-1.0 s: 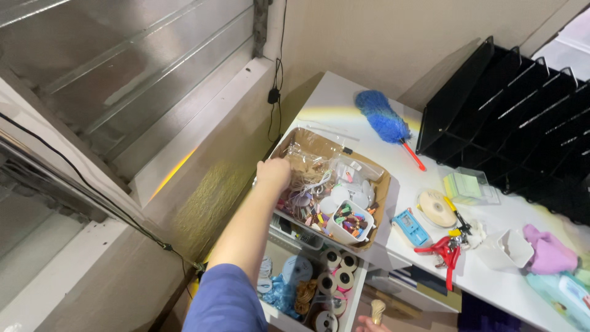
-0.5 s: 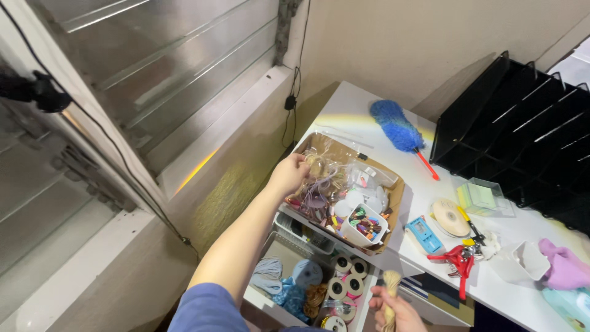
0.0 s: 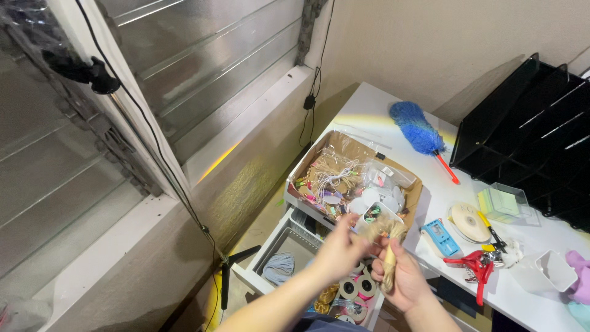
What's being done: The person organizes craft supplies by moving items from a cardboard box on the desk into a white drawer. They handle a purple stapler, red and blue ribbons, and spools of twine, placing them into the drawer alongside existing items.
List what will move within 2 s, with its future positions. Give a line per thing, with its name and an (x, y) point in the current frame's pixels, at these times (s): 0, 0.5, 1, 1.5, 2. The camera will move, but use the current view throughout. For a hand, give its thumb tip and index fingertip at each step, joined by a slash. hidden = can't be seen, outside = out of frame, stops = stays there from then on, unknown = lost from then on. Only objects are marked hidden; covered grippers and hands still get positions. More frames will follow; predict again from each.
pale tan twine bundle: (391, 260) (427, 285) (430, 325) (428, 327) (426, 328)
loose jute twine bundle: (376, 231) (416, 288) (422, 321) (420, 324) (418, 327)
jute twine bundle with white string: (324, 172) (324, 172) (324, 172) (339, 165) (348, 148)
left hand: (372, 245)/(360, 222) (371, 232)/(361, 226) (338, 199)/(340, 194) (343, 193)/(351, 184) (355, 169)/(352, 170)
right hand: (393, 244)/(378, 246) (416, 278)/(416, 282) (423, 324)/(418, 319) unknown

